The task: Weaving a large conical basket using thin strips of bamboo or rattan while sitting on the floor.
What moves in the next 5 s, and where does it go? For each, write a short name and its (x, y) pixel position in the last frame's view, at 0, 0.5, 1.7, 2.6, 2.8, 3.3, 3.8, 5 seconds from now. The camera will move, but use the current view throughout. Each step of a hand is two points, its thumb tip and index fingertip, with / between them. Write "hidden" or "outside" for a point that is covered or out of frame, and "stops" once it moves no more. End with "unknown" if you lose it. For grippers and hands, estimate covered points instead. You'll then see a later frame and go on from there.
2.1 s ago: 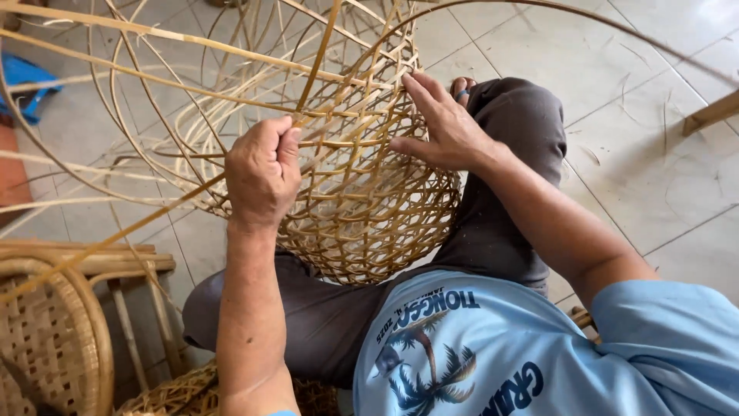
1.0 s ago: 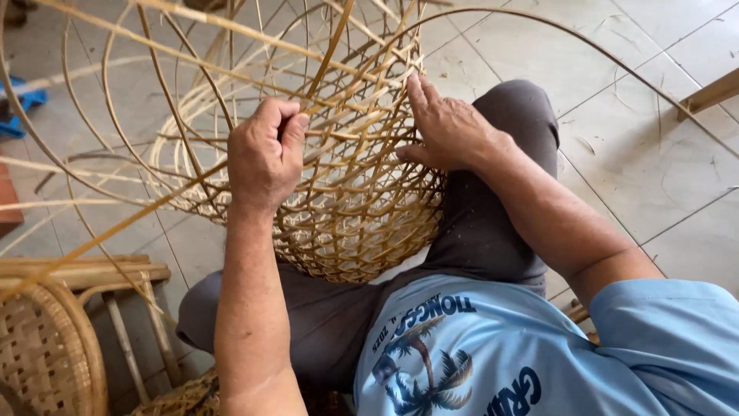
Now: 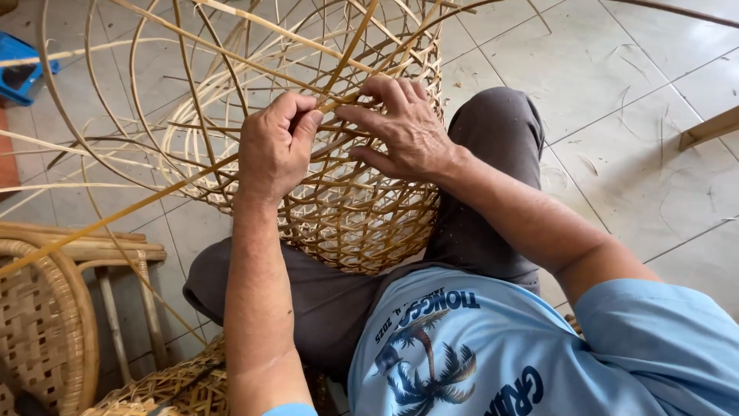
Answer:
open-weave bamboo basket: (346, 159) (347, 157) (333, 159) (358, 139) (358, 140) (358, 144) (345, 155) (319, 160)
long golden bamboo strip: (159, 195) (160, 201) (141, 201) (174, 190) (173, 193) (174, 193) (159, 195) (164, 166)
left hand: (317, 115)/(316, 111) (318, 119)/(318, 106) (321, 120)/(313, 112) (299, 115)/(297, 108) (294, 114)/(292, 111) (292, 115)/(292, 111) (299, 114)/(299, 111) (91, 166)/(76, 162)
right hand: (350, 151)/(340, 111) (357, 130)/(344, 97) (327, 136)/(312, 88) (327, 219)/(292, 194) (326, 218)/(293, 197) (324, 219)/(298, 198) (335, 152)/(318, 130) (325, 101)/(323, 79)

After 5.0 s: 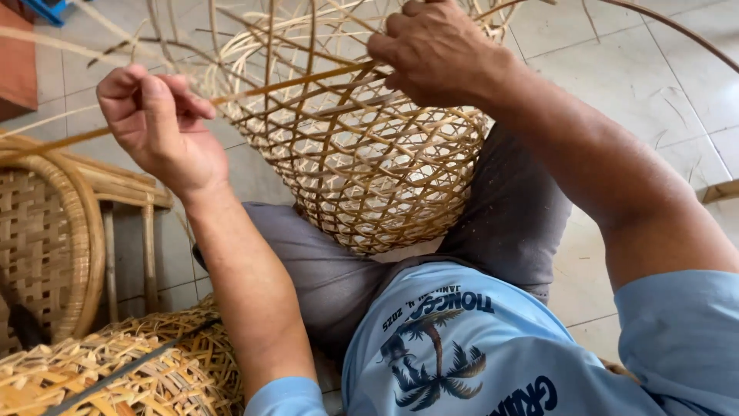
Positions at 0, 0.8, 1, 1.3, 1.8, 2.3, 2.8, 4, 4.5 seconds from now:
open-weave bamboo basket: (364, 133) (383, 132) (383, 130) (382, 131) (399, 132) (378, 135) (384, 135) (396, 128) (402, 132)
long golden bamboo strip: (219, 101) (199, 116) (203, 118) (209, 130) (204, 139) (198, 126) (203, 30) (204, 98) (282, 222)
left hand: (154, 81)/(141, 73) (363, 83)/(357, 67) (369, 99)/(361, 75) (375, 98)/(363, 82) (376, 110)/(359, 77) (275, 125)/(283, 119) (308, 59)/(310, 67) (300, 89)/(274, 76) (310, 124)/(308, 122)
right hand: (385, 74)/(388, 52) (385, 95)/(385, 78) (384, 105)/(384, 77) (388, 106)/(393, 86) (364, 97)/(383, 100) (361, 89)/(385, 99) (364, 97)/(382, 95) (372, 99)/(387, 103) (370, 102)/(387, 102)

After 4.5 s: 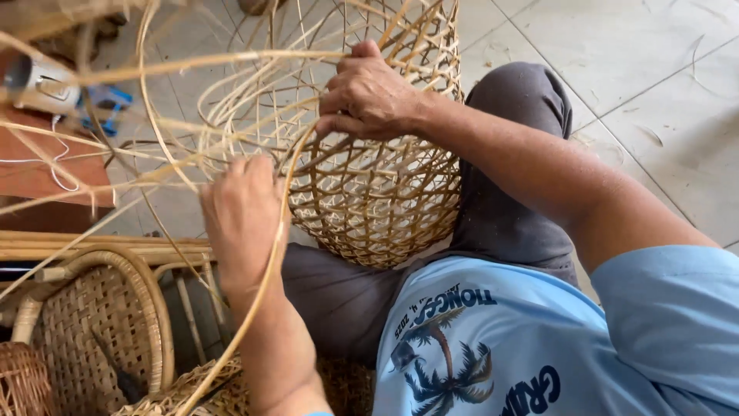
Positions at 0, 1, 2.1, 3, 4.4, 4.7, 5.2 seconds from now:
open-weave bamboo basket: (358, 150) (352, 148) (347, 148) stops
long golden bamboo strip: (271, 266) (175, 150) (180, 170) (183, 193) (193, 210) stops
left hand: (271, 173)/(269, 171) (254, 177)/(239, 198) (290, 107)/(292, 137) (330, 147)/(272, 106) (335, 160)/(286, 108) (341, 154)/(287, 108) (342, 146)/(299, 109)
right hand: (315, 136)/(338, 127) (310, 101)/(346, 103) (315, 97)/(331, 103) (309, 116)/(343, 114) (315, 107)/(340, 105) stops

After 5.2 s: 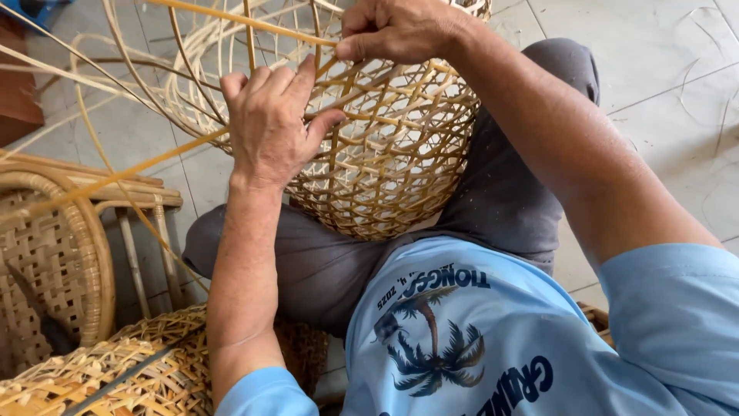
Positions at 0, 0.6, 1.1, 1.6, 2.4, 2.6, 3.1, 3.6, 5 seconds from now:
open-weave bamboo basket: (358, 118) (364, 119) (345, 123) (330, 118) (348, 122) (349, 119) (350, 123) stops
long golden bamboo strip: (173, 154) (185, 132) (166, 142) (155, 140) (169, 146) (170, 143) (173, 144) (174, 144) (182, 152)
left hand: (356, 111)/(316, 58) (359, 119)/(310, 118) (321, 74)/(305, 92) (323, 65)/(298, 81) (314, 90)/(324, 90) (308, 88)/(322, 83) (305, 93)/(323, 81) (303, 95)/(318, 79) (336, 76)/(316, 92)
right hand: (338, 63)/(356, 67) (343, 94)/(385, 92) (337, 66)/(360, 66) (329, 52)/(331, 47) (323, 73)/(329, 96) (329, 78)/(323, 89) (379, 65)/(357, 67) (380, 66)/(353, 62) (277, 69)/(289, 45)

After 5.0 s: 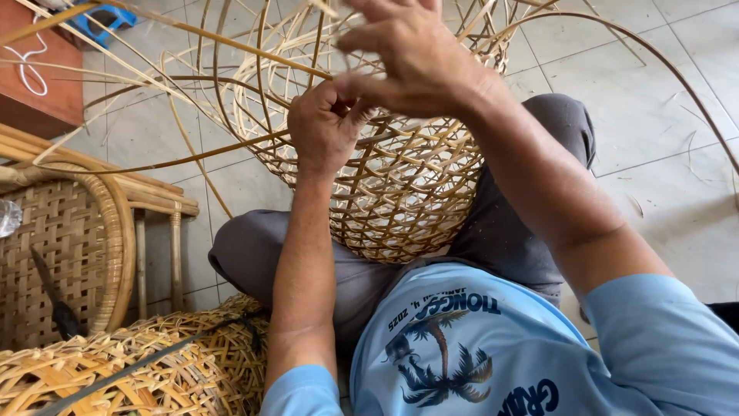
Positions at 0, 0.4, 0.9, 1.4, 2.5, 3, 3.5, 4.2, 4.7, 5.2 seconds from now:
long golden bamboo strip: (225, 149) (226, 145) (220, 152) (225, 156) (216, 157) (216, 152) (217, 151) (214, 159) (203, 144) (209, 151)
left hand: (376, 97)/(354, 109) (379, 99)/(351, 124) (384, 99)/(354, 125) (365, 101)/(351, 117) (372, 103)/(341, 121) (376, 113)/(339, 122) (361, 108)/(324, 71) (357, 115)/(375, 81) (343, 98)/(367, 78) (347, 106)/(367, 82)
right hand: (332, 84)/(341, 65) (343, 71)/(328, 75) (345, 65)/(352, 54) (331, 89)/(330, 84) (296, 390)/(304, 368) unknown

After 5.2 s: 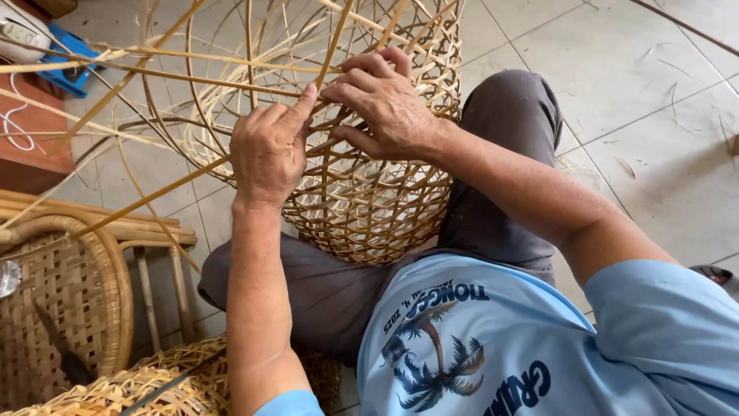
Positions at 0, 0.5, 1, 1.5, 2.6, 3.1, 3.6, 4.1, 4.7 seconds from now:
open-weave bamboo basket: (352, 144) (355, 139) (351, 144) (350, 144) (342, 142) (339, 141) (339, 139) (333, 144) (342, 137)
long golden bamboo strip: (171, 187) (176, 187) (188, 174) (188, 184) (162, 171) (162, 173) (171, 174) (145, 151) (162, 167)
left hand: (302, 115)/(314, 87) (311, 114)/(322, 86) (335, 94)/(344, 62) (325, 97)/(334, 61) (301, 107)/(287, 89) (306, 101)/(292, 91) (295, 169)/(280, 139) (241, 95)/(236, 81) (302, 2)/outside
right hand: (332, 133)/(325, 95) (394, 156)/(430, 48) (384, 79)/(384, 61) (366, 95)/(340, 90) (326, 130)/(331, 96) (302, 102)/(329, 92) (315, 90)/(334, 93) (312, 99)/(331, 97) (320, 102)/(337, 98)

